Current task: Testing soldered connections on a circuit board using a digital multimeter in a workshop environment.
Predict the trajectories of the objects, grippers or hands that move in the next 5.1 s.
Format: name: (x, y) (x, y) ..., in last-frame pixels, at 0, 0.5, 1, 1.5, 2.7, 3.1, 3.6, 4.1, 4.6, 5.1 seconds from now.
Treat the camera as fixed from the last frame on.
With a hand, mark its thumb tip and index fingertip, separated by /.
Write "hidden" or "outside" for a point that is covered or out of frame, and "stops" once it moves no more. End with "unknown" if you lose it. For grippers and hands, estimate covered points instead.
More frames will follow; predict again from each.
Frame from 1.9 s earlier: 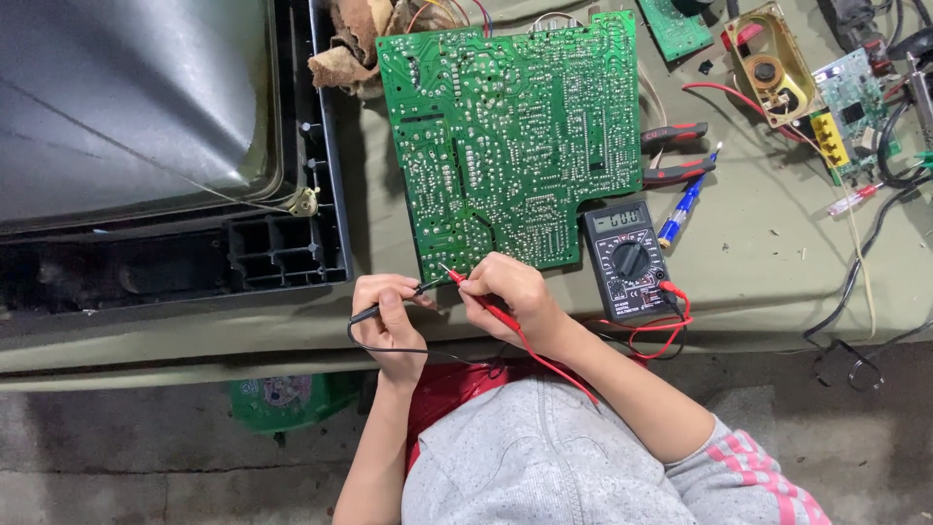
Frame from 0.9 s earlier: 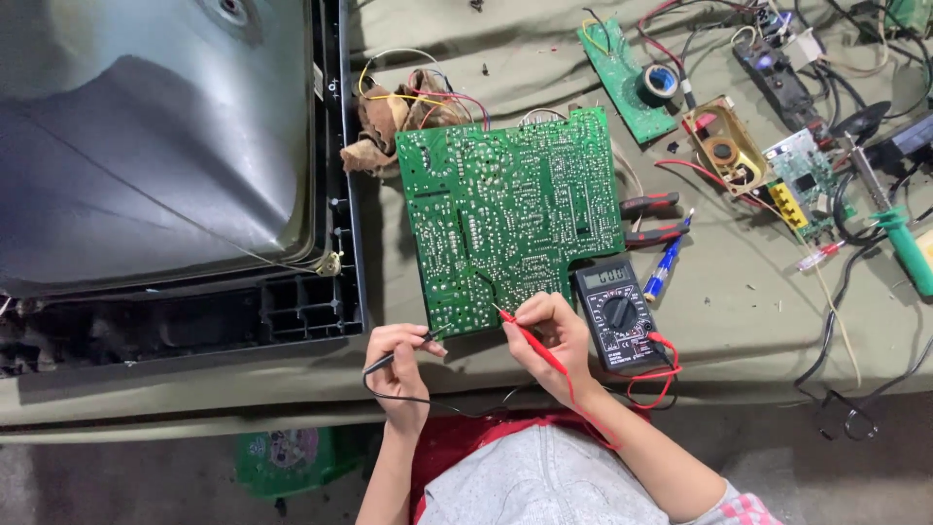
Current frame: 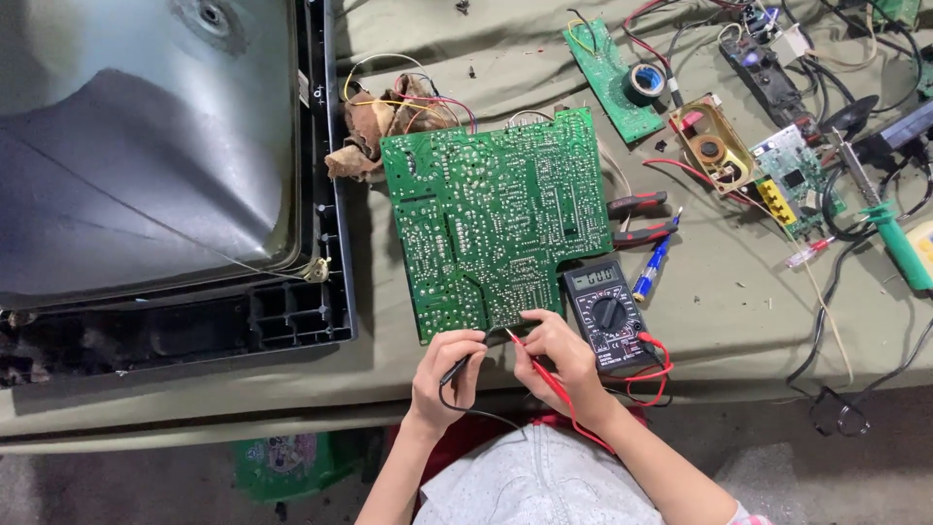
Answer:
right hand: (514, 345)/(526, 360) (505, 346)/(517, 355) (507, 347)/(518, 354) (507, 344)/(518, 354) (506, 343)/(520, 352) (507, 341)/(519, 352) (508, 342)/(519, 347) (504, 342)/(510, 339) stops

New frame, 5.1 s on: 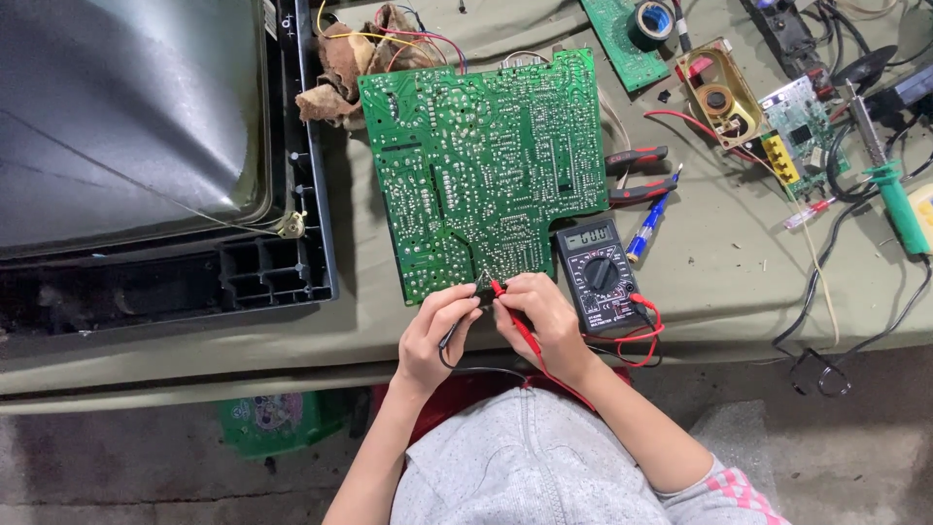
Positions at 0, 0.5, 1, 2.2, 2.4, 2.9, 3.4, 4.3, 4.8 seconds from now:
right hand: (494, 300)/(499, 300) (495, 302)/(500, 300) (494, 299)/(500, 295) (494, 295)/(497, 295) (494, 295)/(497, 294) (503, 298)/(508, 304) (510, 304)/(516, 314) stops

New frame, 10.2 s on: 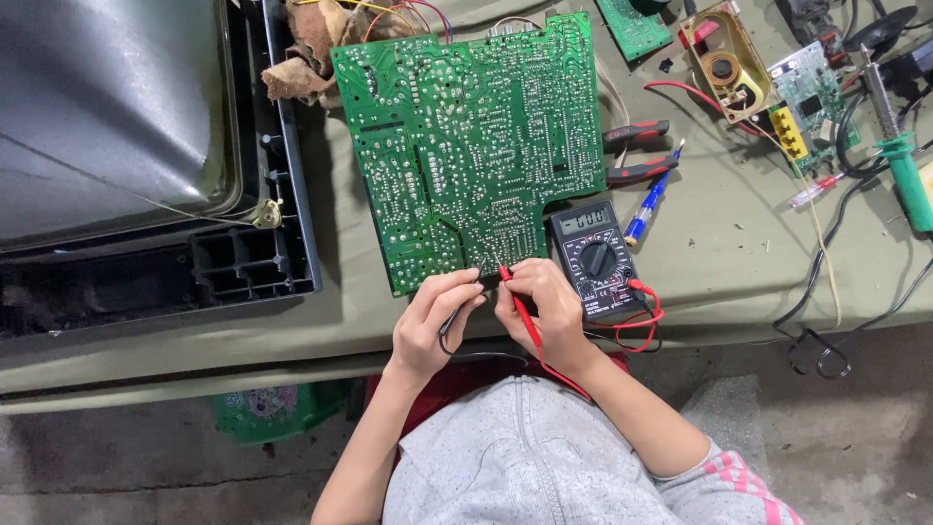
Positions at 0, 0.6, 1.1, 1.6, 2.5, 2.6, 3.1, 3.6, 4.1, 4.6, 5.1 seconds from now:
black multimeter probe: (461, 306) (461, 307) (459, 305) (460, 305) (481, 300) (477, 300) (476, 301) (477, 303) (474, 304) (467, 301) (476, 297)
left hand: (482, 292)/(484, 286) (482, 292)/(484, 286) (481, 291)/(483, 285) (482, 291)/(484, 285) (501, 284)/(504, 281) (496, 285)/(499, 278) (496, 288)/(499, 284) (494, 291)/(497, 288) (494, 292)/(496, 289) (490, 289)/(496, 285) (496, 289)/(502, 279)

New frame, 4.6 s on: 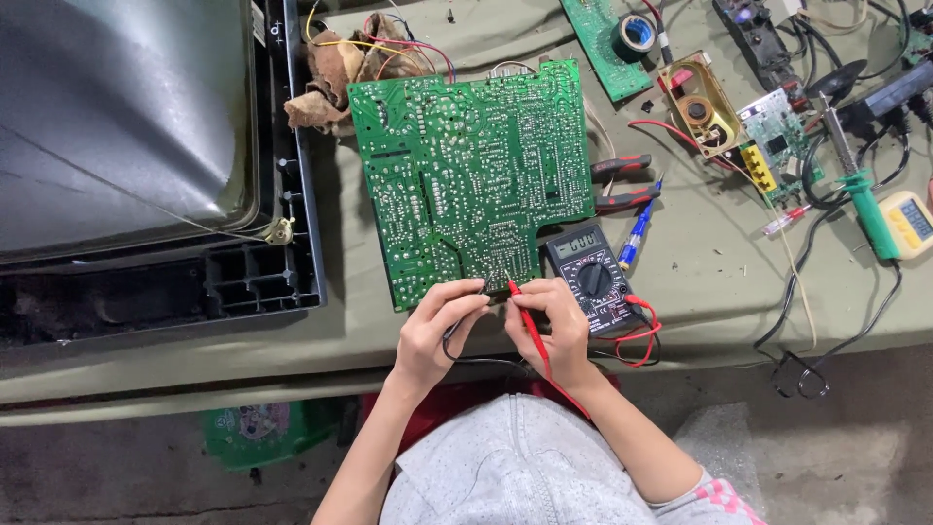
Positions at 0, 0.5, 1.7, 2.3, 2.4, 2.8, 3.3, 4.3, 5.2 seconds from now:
red multimeter probe: (528, 321) (526, 314) (528, 312) (530, 308) stops
black multimeter probe: (464, 314) (472, 310) (476, 308) (475, 305) (475, 305) (475, 305) (475, 302) (481, 305) (483, 300)

